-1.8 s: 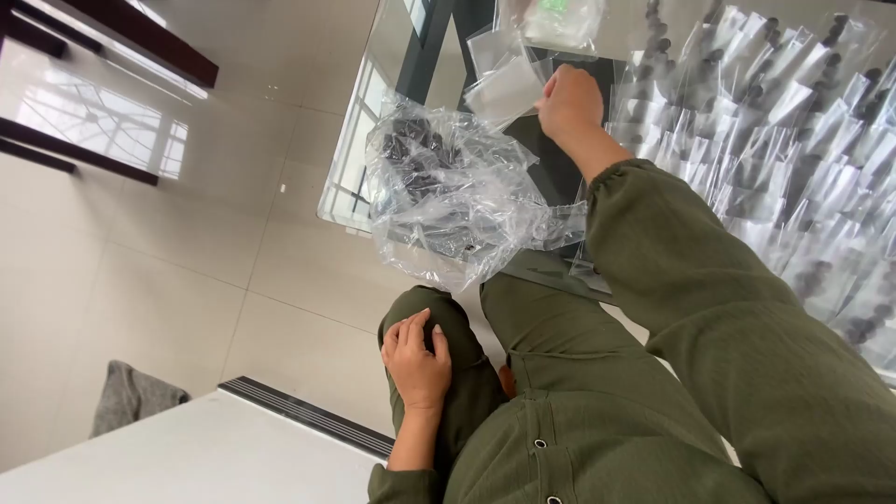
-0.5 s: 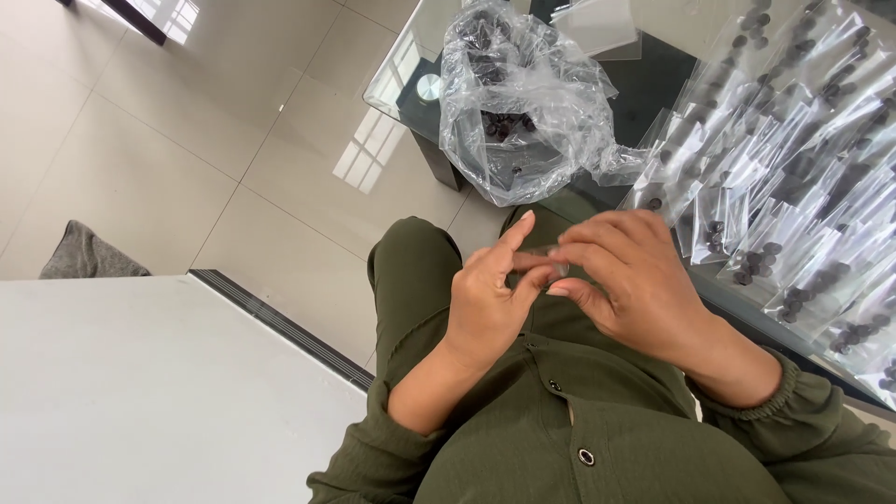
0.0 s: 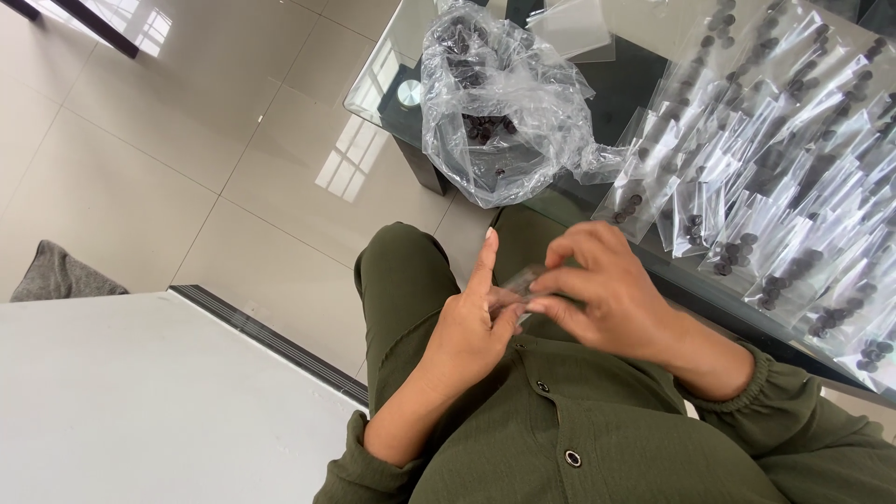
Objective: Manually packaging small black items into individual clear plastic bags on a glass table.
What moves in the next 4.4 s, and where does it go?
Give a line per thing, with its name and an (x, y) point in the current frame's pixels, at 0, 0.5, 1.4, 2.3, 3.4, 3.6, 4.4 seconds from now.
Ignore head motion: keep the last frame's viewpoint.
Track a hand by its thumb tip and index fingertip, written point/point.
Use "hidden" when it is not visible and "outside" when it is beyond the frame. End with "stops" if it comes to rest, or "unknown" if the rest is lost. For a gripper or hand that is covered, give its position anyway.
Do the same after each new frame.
small clear plastic bag: (521, 290) (519, 301) (498, 324) (500, 319) (468, 308) (468, 299) (477, 301)
left hand: (515, 309)/(488, 233) (527, 322)/(521, 329) (524, 360)/(500, 272) (499, 325)/(522, 299) (437, 295)/(479, 271) (435, 284)/(480, 259) (446, 284)/(489, 259)
right hand: (534, 302)/(540, 294) (525, 313)/(528, 315) (537, 322)/(516, 321) (503, 343)/(486, 323) (499, 127)/(502, 130) (504, 130)/(505, 131) (516, 145)/(509, 126)

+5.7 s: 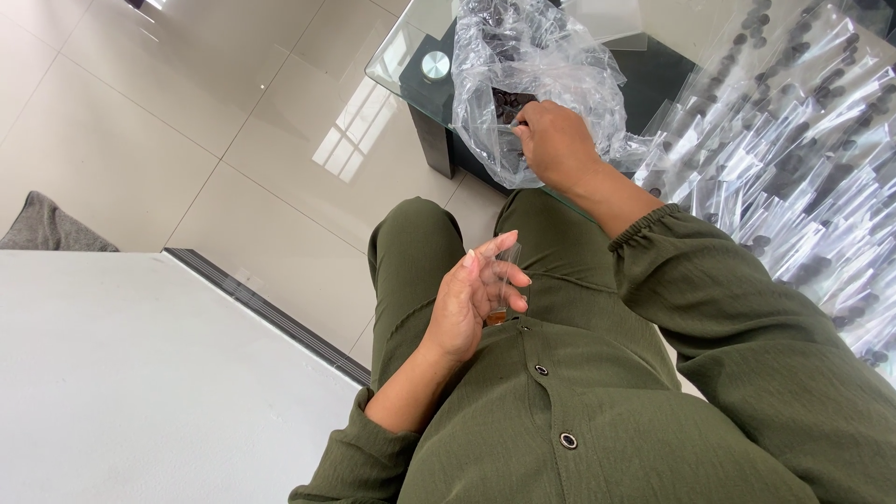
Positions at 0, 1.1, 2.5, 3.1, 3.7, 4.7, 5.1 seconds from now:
small clear plastic bag: (501, 277) (499, 253) (526, 251) (532, 254) (527, 262) (489, 271) (516, 282)
small black round item: hidden hidden (530, 227) (542, 213) (522, 291) (489, 300) (506, 314)
left hand: (470, 255)/(510, 235) (462, 230)/(519, 212) (491, 220)/(553, 221) (497, 225)/(560, 224) (481, 227)/(552, 227) (440, 244)/(509, 236) (469, 252)/(539, 243)
right hand: (518, 127)/(523, 120) (528, 136)/(530, 133) (537, 219)/(530, 215) (537, 226)/(534, 206) (567, 163)/(549, 163) (512, 128)/(517, 115) (512, 248)/(505, 251)

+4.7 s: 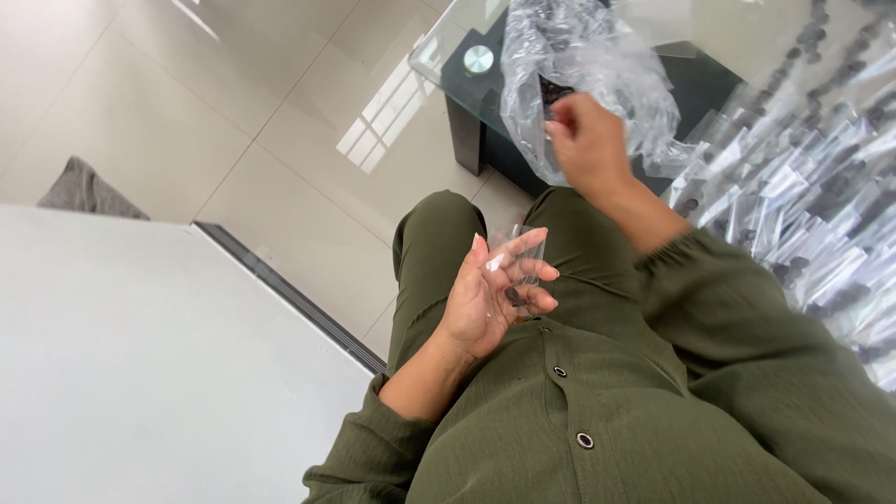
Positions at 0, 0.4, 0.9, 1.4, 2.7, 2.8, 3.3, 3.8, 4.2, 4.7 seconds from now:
small clear plastic bag: (517, 267) (545, 280) (502, 324) (573, 360) (573, 315) (573, 312) (566, 327) (574, 331) (581, 337) (599, 320)
small black round item: (514, 297) (532, 311) (506, 362) (572, 394) (571, 362) (571, 363) (566, 376) (585, 390) (590, 395) (598, 374)
small black round item: hidden (542, 257) (503, 310) hidden (590, 363) (591, 363) (579, 368) (597, 366) (599, 370) (602, 355)
left hand: (470, 236)/(539, 234) (501, 245)/(571, 244) (480, 318)/(535, 281) (568, 371)/(600, 327) (556, 360)/(546, 324) (555, 361)/(549, 331) (554, 363)/(549, 355) (568, 371)/(563, 345) (576, 376)/(574, 341) (588, 347)/(592, 314)
right hand: (550, 126)/(557, 114) (547, 245)/(539, 248) (601, 305)/(580, 262) (601, 353)/(601, 359) (610, 355)/(611, 346) (599, 373)/(609, 341) (591, 370)/(615, 341) (606, 376)/(635, 349) (616, 373)/(652, 346) (620, 350)/(642, 318)

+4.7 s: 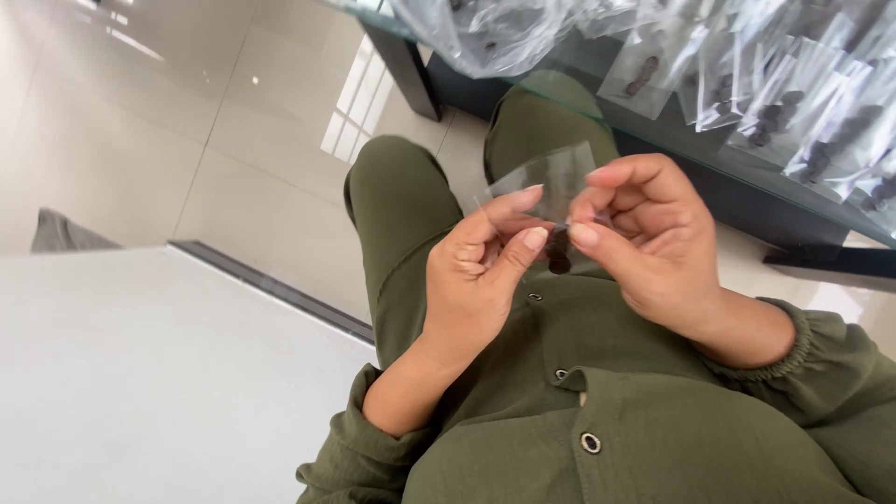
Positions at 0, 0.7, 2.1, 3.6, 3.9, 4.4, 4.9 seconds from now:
small clear plastic bag: (546, 200) (744, 108) outside hidden hidden hidden hidden
small clear plastic bag: hidden hidden hidden hidden outside outside (577, 69)
small black round item: (559, 263) (739, 167) outside hidden hidden hidden hidden
small black round item: (559, 239) hidden outside hidden hidden hidden hidden
left hand: (538, 234)/(537, 195) (756, 123)/(753, 79) (762, 296)/(863, 275) (451, 215)/(439, 180) (445, 200)/(435, 170) (428, 209)/(421, 183) (559, 80)/(569, 97)
right hand: (578, 229)/(597, 184) (775, 143)/(760, 99) outside outside outside outside (632, 108)/(665, 79)

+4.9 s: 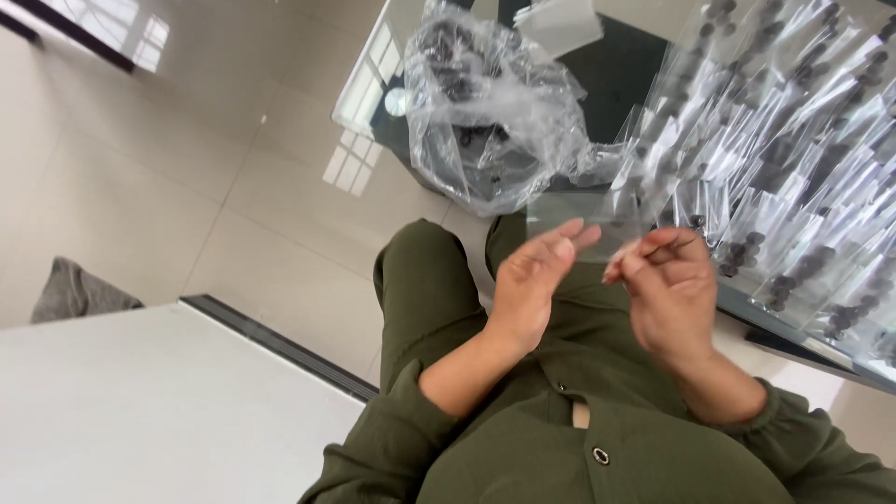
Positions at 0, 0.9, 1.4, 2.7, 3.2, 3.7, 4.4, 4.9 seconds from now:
small clear plastic bag: (582, 227) (525, 308) (517, 309) (518, 354) (509, 354) (513, 353) (475, 334) (482, 318)
left hand: (568, 245)/(576, 258) (528, 317)/(518, 308) (503, 314)/(508, 273) (520, 362)/(512, 298) (518, 352)/(524, 301) (510, 348)/(518, 301) (468, 333)/(481, 279) (474, 304)/(481, 249)
right hand: (628, 257)/(655, 237) (519, 323)/(528, 299) (528, 313)/(524, 307) (525, 387)/(520, 389) (525, 373)/(497, 359) (508, 140)/(509, 130) (503, 134)/(504, 124) (520, 144)/(527, 140)

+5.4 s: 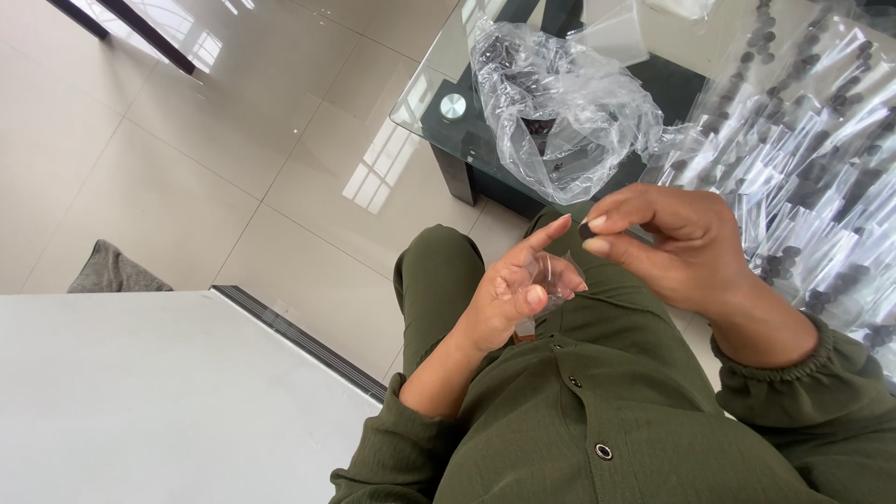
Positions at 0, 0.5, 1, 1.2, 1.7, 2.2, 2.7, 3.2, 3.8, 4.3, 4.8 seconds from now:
small clear plastic bag: (554, 279) (558, 281) (572, 286) (574, 287) (522, 248) (524, 237) (535, 239) (544, 244) (528, 245) (512, 279) (503, 280)
small black round item: (585, 231) (562, 262) (554, 259) (552, 257) (545, 254) (547, 257) (544, 259) (544, 262) (539, 256) (518, 286) (510, 291)
left hand: (542, 291)/(566, 220) (571, 309)/(585, 226) (571, 297)/(606, 234) (575, 295)/(616, 247) (493, 230)/(533, 170) (536, 250)/(520, 197) (551, 273)/(500, 197) (553, 280)/(515, 203) (522, 256)/(543, 221) (510, 274)/(525, 258) (498, 279)/(513, 269)
right hand: (591, 246)/(600, 236) (609, 262)/(570, 279) (594, 266)/(576, 248) (593, 263)/(571, 254) (563, 262)/(544, 237) (554, 263)/(553, 253) (559, 258)/(559, 260) (561, 262)/(565, 275) (563, 260)/(561, 263) (571, 164)/(565, 156) (542, 147)/(545, 141)

